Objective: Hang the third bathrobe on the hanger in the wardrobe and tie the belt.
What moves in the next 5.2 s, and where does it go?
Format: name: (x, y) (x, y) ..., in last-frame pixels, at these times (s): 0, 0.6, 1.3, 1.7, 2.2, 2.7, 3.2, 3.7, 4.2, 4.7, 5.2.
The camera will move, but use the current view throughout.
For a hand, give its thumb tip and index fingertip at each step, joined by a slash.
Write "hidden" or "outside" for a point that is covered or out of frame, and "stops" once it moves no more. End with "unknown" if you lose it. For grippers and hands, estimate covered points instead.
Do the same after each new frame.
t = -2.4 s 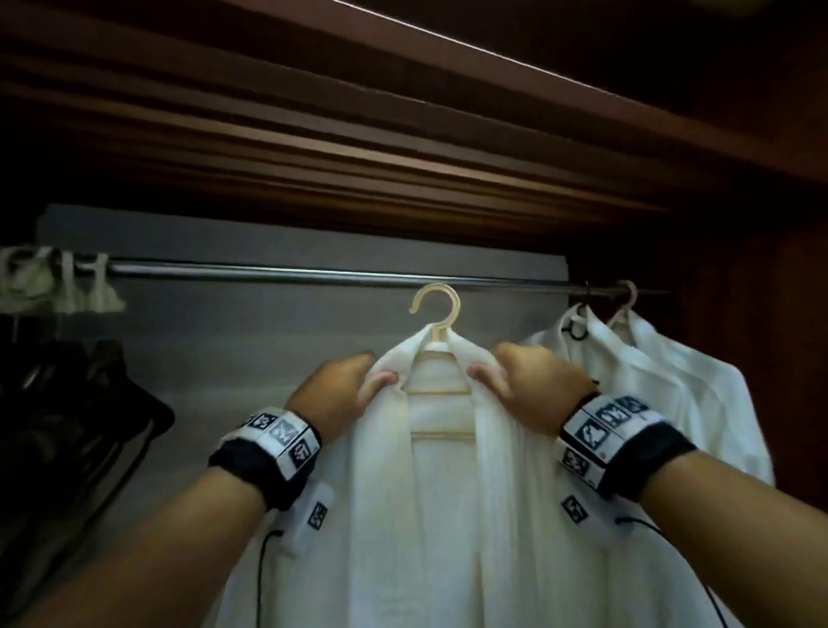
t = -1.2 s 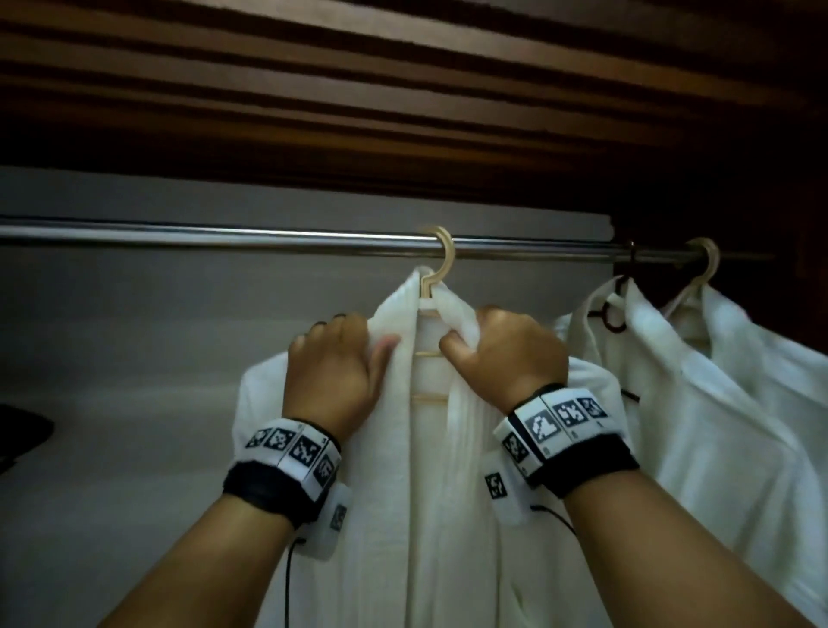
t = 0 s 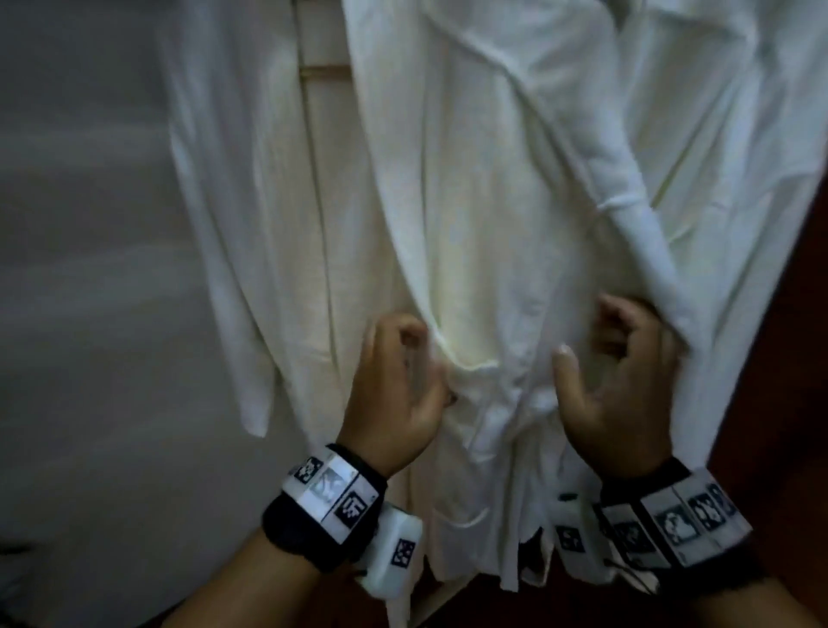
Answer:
white bathrobe with red logo: (427, 272) (461, 256) (460, 303) (429, 313) (417, 330) (401, 337) (420, 324) (408, 320) (404, 333) (390, 350) (403, 339)
left hand: (442, 359)/(426, 332) (433, 55)/outside (477, 314)/(455, 250) (513, 466)/(498, 455) (436, 455)/(418, 429) (476, 469)/(444, 435) (464, 422)/(447, 406) (304, 412)/(256, 387) (378, 431)/(364, 430) (334, 492)/(335, 457) (347, 483)/(337, 484)
right hand: (560, 344)/(599, 298) (600, 21)/outside (551, 386)/(537, 362) (531, 404)/(540, 360) (514, 409)/(493, 404) (466, 503)/(461, 495) (518, 476)/(502, 438) (464, 494)/(464, 507) (373, 506)/(395, 480) (414, 480)/(407, 496) (441, 484)/(443, 494)

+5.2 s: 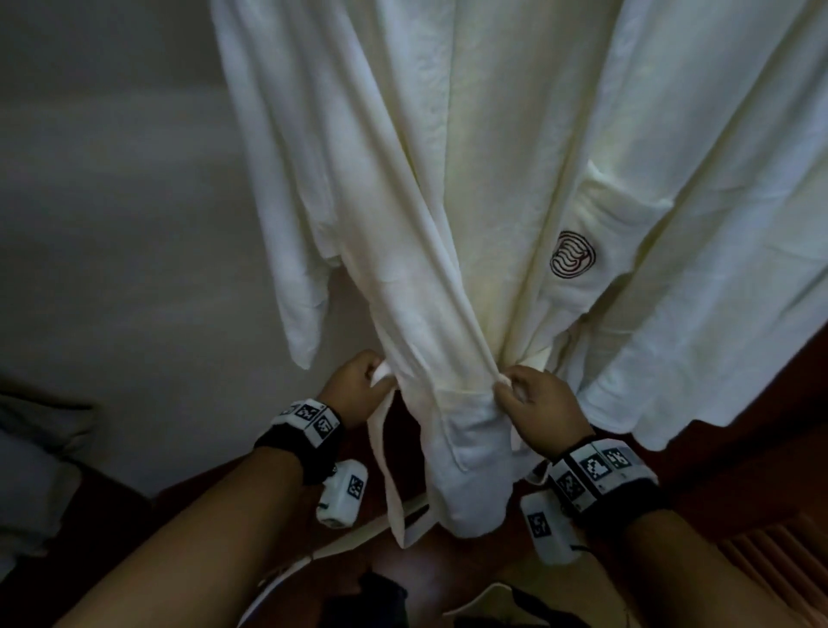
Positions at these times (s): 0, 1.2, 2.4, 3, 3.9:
white bathrobe with red logo: (466, 233) (479, 271) (560, 316) (490, 308) (426, 328)
left hand: (395, 376)/(384, 376) (253, 423)/(258, 421) (517, 554)/(477, 585) (463, 602)/(467, 602) (351, 526)/(344, 518)
right hand: (496, 384)/(496, 393) (629, 404)/(636, 419) outside (449, 620)/(474, 551) (573, 527)/(497, 374)

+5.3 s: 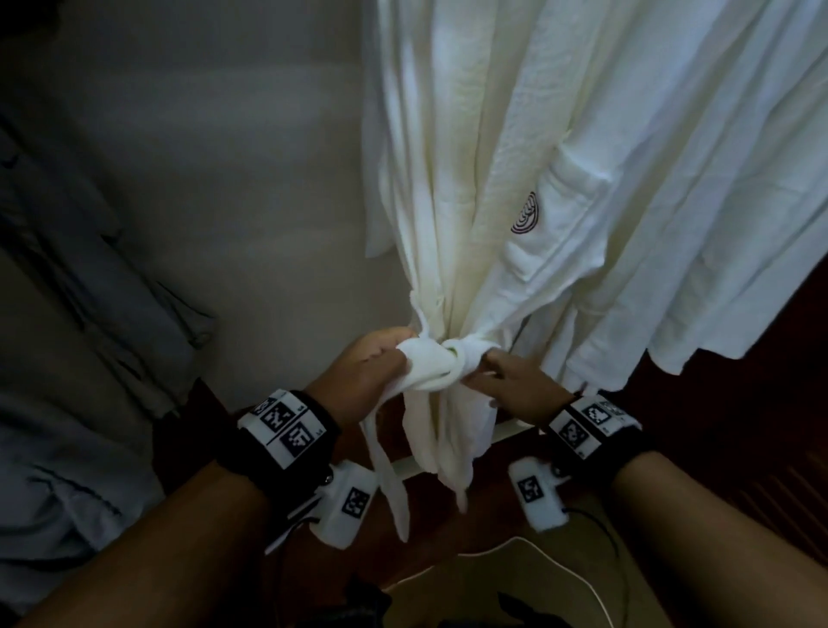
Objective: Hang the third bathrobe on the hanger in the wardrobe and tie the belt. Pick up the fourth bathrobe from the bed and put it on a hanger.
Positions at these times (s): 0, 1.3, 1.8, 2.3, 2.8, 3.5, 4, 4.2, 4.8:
white bathrobe with red logo: (485, 207) (551, 26) outside outside outside hidden hidden hidden hidden
white bathrobe: (724, 207) (724, 207) (761, 23) outside outside hidden hidden hidden hidden
left hand: (411, 360)/(426, 360) outside outside outside outside outside unknown
right hand: (464, 382)/(463, 367) outside outside outside outside unknown

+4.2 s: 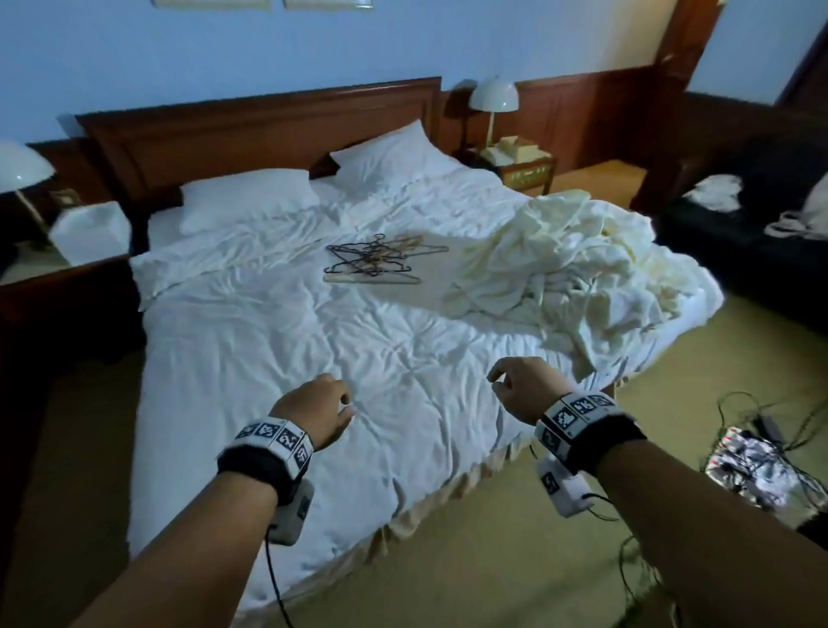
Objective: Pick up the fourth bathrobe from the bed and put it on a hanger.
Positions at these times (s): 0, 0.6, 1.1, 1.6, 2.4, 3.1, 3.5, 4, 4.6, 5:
cream-white bathrobe: (563, 272) (563, 272) (563, 272) (563, 272) (549, 259) (562, 273) (573, 266) (570, 270) (560, 280) (563, 269)
left hand: (357, 403)/(347, 402) (488, 262)/(481, 262) (551, 260)/(546, 262) (547, 227)/(542, 230) (561, 207)/(555, 199) (577, 229)/(572, 230) (587, 217)/(585, 214) (585, 232)/(579, 227) (577, 247)/(580, 247) (601, 229)/(595, 232)
right hand: (496, 379)/(489, 382) (595, 279)/(587, 282) (627, 256)/(619, 261) (611, 231)/(605, 235) (592, 208)/(587, 209) (617, 230)/(612, 224) (633, 219)/(628, 217) (655, 205)/(652, 201) (623, 245)/(617, 239) (621, 242)/(615, 242)

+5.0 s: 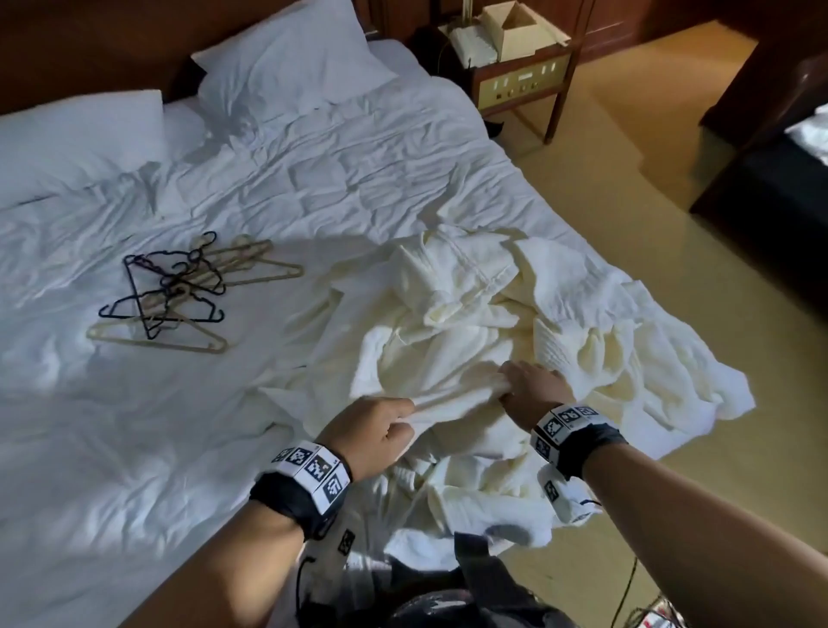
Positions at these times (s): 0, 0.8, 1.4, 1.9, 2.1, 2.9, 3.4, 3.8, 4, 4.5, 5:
cream-white bathrobe: (440, 363) (414, 424) (376, 420) (201, 464) (118, 476) (186, 485) (186, 485) (186, 485) (188, 476) (129, 463) (103, 509)
black plastic hanger: (155, 290) (155, 290) (155, 290) (155, 290) (155, 290) (155, 290) (151, 290) (140, 289) (121, 285) (138, 298) (112, 426)
left hand: (404, 426)/(391, 429) (281, 553)/(276, 545) (172, 586)/(175, 574) outside outside outside (6, 485)/(11, 491) (5, 532)/outside (14, 543)/(14, 552) outside outside
right hand: (501, 392)/(498, 379) (400, 573)/(415, 573) (305, 578)/(333, 594) outside outside (66, 441)/(83, 432) (137, 340)/(157, 338) (129, 324)/(117, 328) (116, 330)/(102, 333) (142, 334)/(136, 325) (116, 377)/(84, 387)

